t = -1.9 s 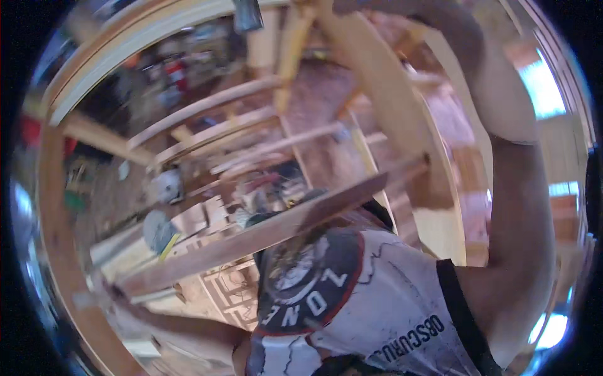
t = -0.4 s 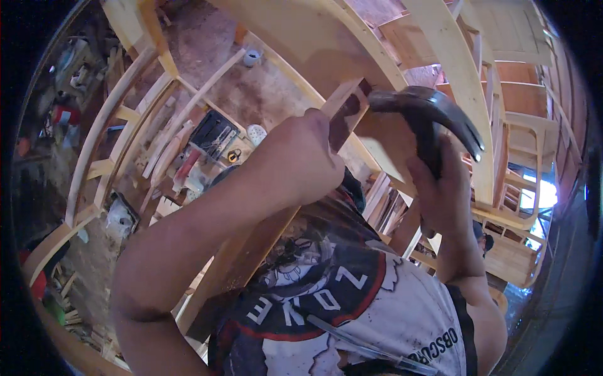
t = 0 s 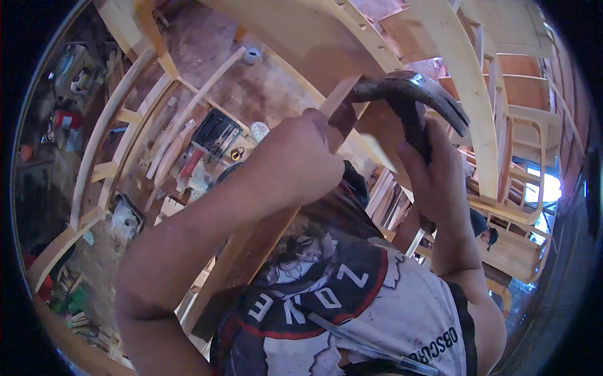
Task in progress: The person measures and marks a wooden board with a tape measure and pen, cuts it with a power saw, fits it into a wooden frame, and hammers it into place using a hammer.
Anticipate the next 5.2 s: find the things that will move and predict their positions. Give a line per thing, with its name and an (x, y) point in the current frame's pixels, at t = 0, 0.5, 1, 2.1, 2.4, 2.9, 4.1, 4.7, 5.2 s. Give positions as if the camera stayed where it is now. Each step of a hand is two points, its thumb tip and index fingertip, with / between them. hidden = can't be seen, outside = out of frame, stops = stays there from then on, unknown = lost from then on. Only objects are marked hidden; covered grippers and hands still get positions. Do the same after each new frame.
claw hammer with dark handle: (415, 127) (413, 123) (429, 124) (423, 118) (422, 121) (414, 122) (428, 167) (415, 156) (342, 172)
straight wooden board: (254, 237) (257, 238) (263, 228) (265, 221) (266, 222) (266, 220) (266, 207) (256, 211) (255, 197)
left hand: (331, 153)/(311, 142) (330, 151)/(311, 136) (334, 145)/(315, 126) (340, 149)/(316, 128) (338, 147)/(315, 122) (335, 144)/(311, 123) (335, 137)/(311, 119) (328, 143)/(307, 131) (325, 139)/(301, 118)
right hand: (404, 143)/(415, 124) (403, 140)/(414, 126) (405, 132)/(414, 117) (405, 124)/(411, 113) (402, 127)/(408, 116) (399, 126)/(407, 113) (436, 166)/(421, 154) (408, 151)/(395, 137) (318, 149)/(318, 153)

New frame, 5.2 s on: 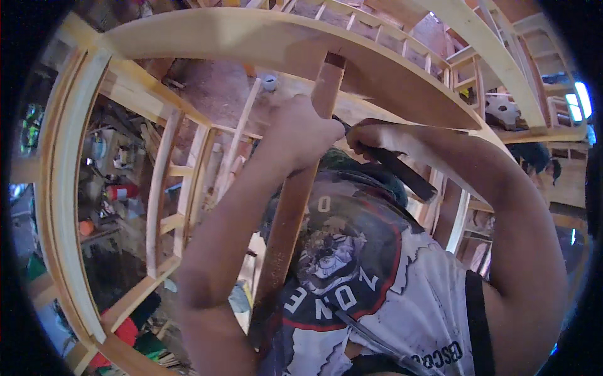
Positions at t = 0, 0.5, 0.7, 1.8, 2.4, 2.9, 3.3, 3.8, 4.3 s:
claw hammer with dark handle: (377, 153) (354, 149) (350, 147) (351, 148) (454, 144) (460, 23) (432, 32) (452, 88) (432, 126)
straight wooden board: (294, 197) (287, 199) (287, 201) (287, 201) (290, 200) (304, 149) (319, 133) (308, 194) (317, 190)
left hand: (334, 126)/(311, 117) (327, 127)/(307, 116) (329, 127)/(310, 119) (330, 127)/(311, 120) (333, 133)/(310, 124) (318, 158)/(290, 150) (343, 140)/(307, 139) (342, 130)/(317, 124) (356, 112)/(336, 109)
right hand: (346, 140)/(349, 144) (316, 133)/(321, 134) (314, 131)/(321, 132) (319, 135)/(323, 133) (455, 180)/(439, 156) (461, 17)/(436, 19) (459, 57)/(426, 58) (496, 112)/(454, 111) (449, 105)/(419, 126)

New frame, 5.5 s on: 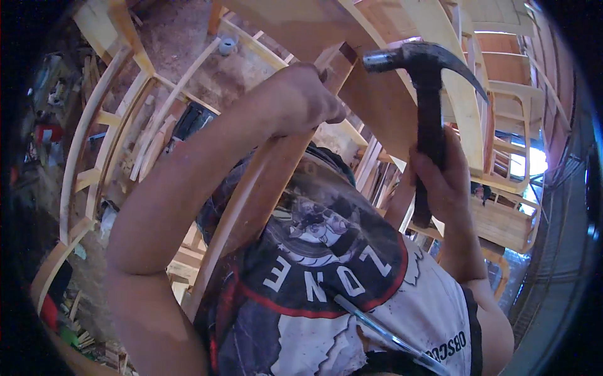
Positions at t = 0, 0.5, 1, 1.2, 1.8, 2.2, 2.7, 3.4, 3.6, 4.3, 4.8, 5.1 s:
claw hammer with dark handle: (430, 118) (407, 105) (411, 103) (451, 99) (428, 106) (410, 101) (395, 108) (415, 108) (421, 119) (402, 159) (388, 140) (394, 135)
straight wooden board: (269, 174) (269, 174) (270, 177) (270, 179) (262, 152) (237, 183) (236, 201) (263, 178) (263, 177) (243, 216) (253, 208) (256, 208)
left hand: (338, 116)/(314, 107) (337, 113)/(314, 107) (340, 115)/(317, 109) (338, 114)/(315, 102) (274, 166)/(247, 139) (260, 198)/(220, 177) (249, 211)/(217, 188) (275, 193)/(237, 177) (279, 191)/(239, 173) (305, 158)/(273, 136) (314, 148)/(286, 131) (309, 155)/(289, 135)
right hand: (416, 157)/(419, 137) (405, 140)/(413, 122) (406, 136)/(412, 118) (435, 121)/(432, 109) (440, 128)/(422, 117) (431, 130)/(411, 124) (415, 138)/(394, 128) (439, 144)/(411, 131) (439, 176)/(414, 144) (442, 162)/(416, 142) (413, 168)/(393, 141) (418, 159)/(398, 130)

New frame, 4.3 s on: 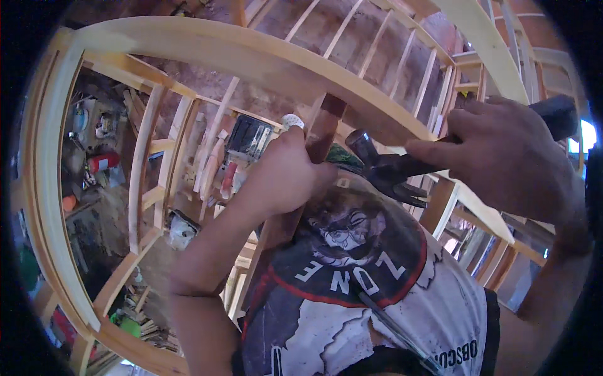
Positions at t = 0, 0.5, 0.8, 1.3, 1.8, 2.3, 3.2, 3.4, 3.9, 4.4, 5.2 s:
claw hammer with dark handle: (424, 162) (411, 140) (416, 135) (420, 138) (420, 136) (435, 178) (420, 110) (453, 98) (420, 123) (427, 119) (451, 92)
straight wooden board: (283, 224) (290, 217) (293, 216) (294, 214) (292, 213) (286, 219) (303, 219) (305, 216) (300, 226) (298, 227) (297, 184)
left hand: (332, 168)/(303, 149) (339, 159)/(314, 142) (336, 164)/(318, 145) (338, 161)/(325, 151) (337, 165)/(321, 146) (329, 159)/(308, 143) (343, 151)/(340, 138) (344, 154)/(334, 138) (341, 165)/(325, 149) (338, 167)/(323, 149) (319, 198)/(287, 169)
right hand: (468, 161)/(437, 143) (439, 169)/(417, 141) (444, 158)/(420, 129) (446, 161)/(421, 132) (448, 160)/(423, 131) (457, 208)/(443, 165) (406, 133)/(408, 122) (445, 121)/(437, 89) (416, 158)/(418, 121) (417, 155)/(417, 117) (467, 126)/(446, 96)

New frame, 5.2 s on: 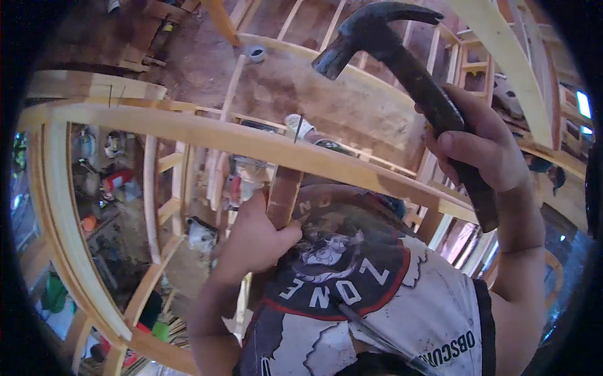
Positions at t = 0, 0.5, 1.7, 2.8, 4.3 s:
claw hammer with dark handle: (429, 99) (501, 81) (474, 74) (466, 89) (445, 89)
straight wooden board: (281, 207) (276, 223) (284, 216) (281, 250) (299, 185)
left hand: (301, 220)/(272, 191) (288, 234)/(273, 209) (311, 224)/(284, 198) (315, 195)/(295, 174) (305, 203)/(279, 177)
right hand: (446, 142)/(426, 101) (491, 60)/(474, 56) (477, 73)/(461, 72) (476, 146)/(445, 84) (459, 124)/(435, 97)

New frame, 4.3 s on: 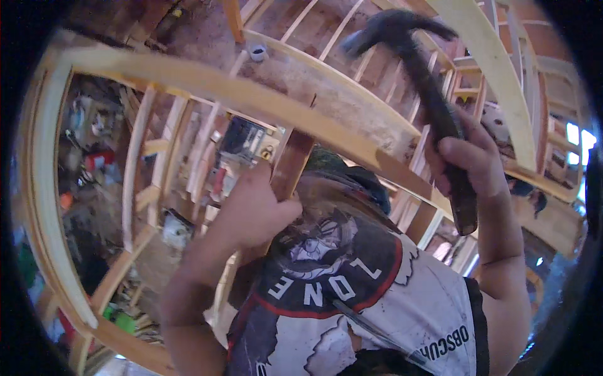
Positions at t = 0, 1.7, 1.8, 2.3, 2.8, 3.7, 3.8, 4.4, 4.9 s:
claw hammer with dark handle: (435, 105) (361, 158) (395, 108) (438, 91) (431, 96) (388, 102) (390, 81) (430, 66) (393, 109)
straight wooden board: (285, 183) (246, 232) (249, 230) (242, 238) (240, 252) (245, 239) (250, 224) (271, 215) (257, 233)
left hand: (289, 200)/(265, 174) (262, 239)/(248, 208) (263, 239)/(251, 205) (260, 253)/(248, 215) (256, 261)/(242, 224) (268, 248)/(249, 212) (283, 217)/(267, 187) (276, 217)/(268, 195) (269, 228)/(270, 202)
right hand: (445, 138)/(425, 112) (391, 199)/(374, 184) (417, 132)/(398, 125) (435, 85)/(413, 83) (435, 102)/(410, 103) (402, 132)/(383, 120) (399, 101)/(384, 100) (433, 64)/(418, 74) (396, 125)/(383, 123)

